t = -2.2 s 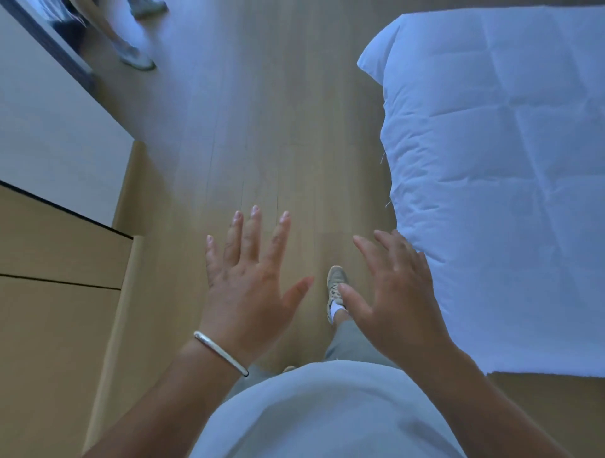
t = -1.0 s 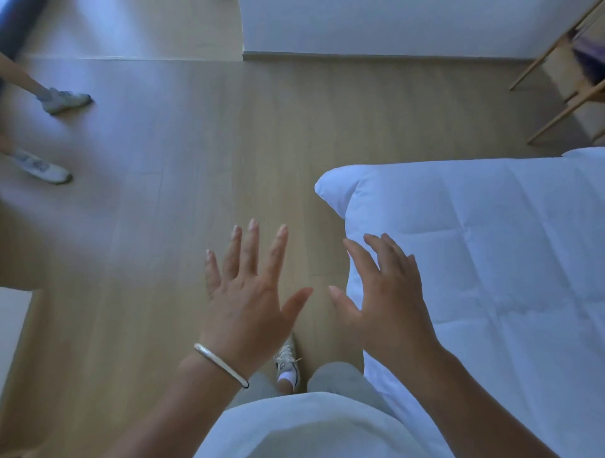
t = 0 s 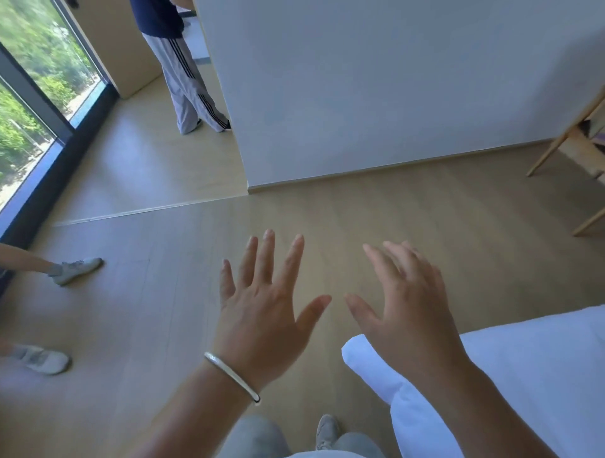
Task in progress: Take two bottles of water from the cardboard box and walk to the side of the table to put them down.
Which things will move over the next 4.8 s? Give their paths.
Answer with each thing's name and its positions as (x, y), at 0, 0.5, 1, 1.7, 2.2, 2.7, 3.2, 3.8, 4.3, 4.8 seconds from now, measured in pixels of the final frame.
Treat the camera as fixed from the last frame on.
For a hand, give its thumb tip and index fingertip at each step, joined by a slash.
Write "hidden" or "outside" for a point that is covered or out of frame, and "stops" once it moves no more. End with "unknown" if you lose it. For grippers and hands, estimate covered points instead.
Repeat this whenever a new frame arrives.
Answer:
left hand: (326, 295)/(296, 227) (327, 106)/(320, 73) (371, 12)/outside outside outside outside outside outside outside outside
right hand: (350, 294)/(366, 253) (339, 119)/(364, 98) (386, 31)/(416, 16) outside outside outside outside outside outside outside

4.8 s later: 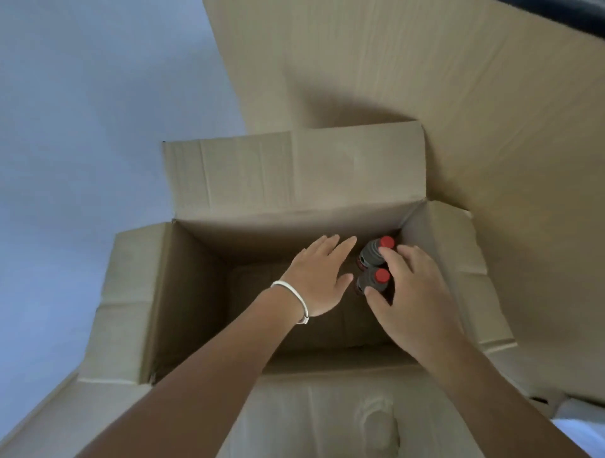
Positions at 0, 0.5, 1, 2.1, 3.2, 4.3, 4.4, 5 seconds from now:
red-capped water bottle: (373, 253) (373, 253) (381, 256) (275, 305) hidden hidden hidden hidden
red-capped water bottle: (372, 281) (371, 278) (370, 280) (335, 313) hidden hidden hidden hidden
left hand: (350, 269)/(353, 231) (374, 250)/(383, 230) (387, 250)/(390, 237) (273, 201)/(278, 211) unknown
right hand: (367, 284)/(383, 243) (369, 289)/(380, 259) (369, 285)/(377, 271) (319, 222)/(315, 242) unknown

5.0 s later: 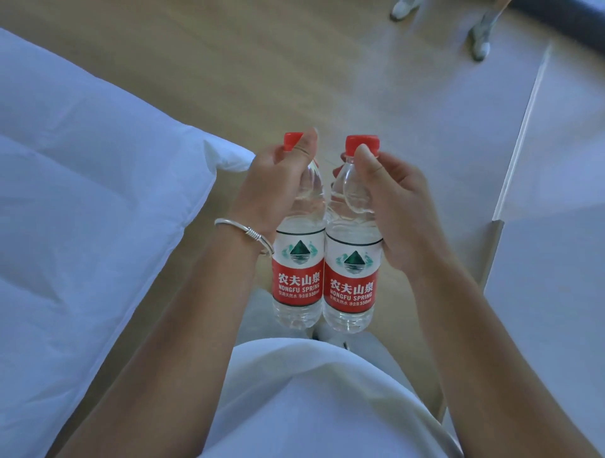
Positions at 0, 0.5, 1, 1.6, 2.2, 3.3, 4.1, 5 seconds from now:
red-capped water bottle: (299, 236) (253, 70) outside outside outside outside outside outside
red-capped water bottle: (354, 240) (302, 61) outside outside outside outside outside outside
left hand: (314, 125)/(304, 174) outside/(241, 1) outside outside outside outside outside outside
right hand: (355, 149)/(336, 166) outside/(273, 8) outside outside outside outside outside outside

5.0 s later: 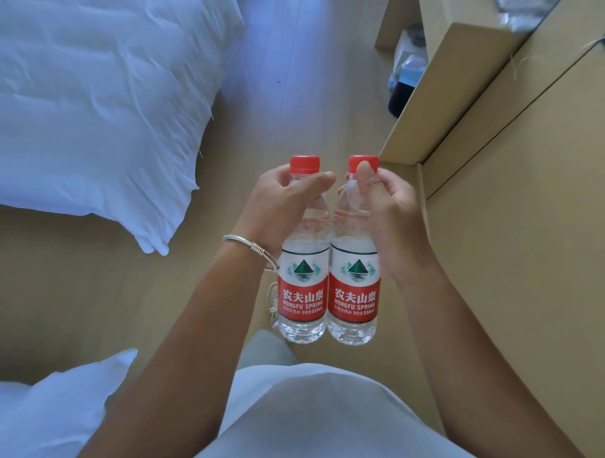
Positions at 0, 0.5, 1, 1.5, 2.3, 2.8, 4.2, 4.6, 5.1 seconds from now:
red-capped water bottle: (303, 253) (272, 72) outside outside outside outside outside outside outside
red-capped water bottle: (356, 253) (308, 68) outside outside outside outside outside outside outside
left hand: (333, 173)/(321, 189) (293, 2)/(286, 22) outside outside outside outside outside outside outside
right hand: (359, 161)/(344, 181) outside/(299, 14) outside outside outside outside outside outside outside

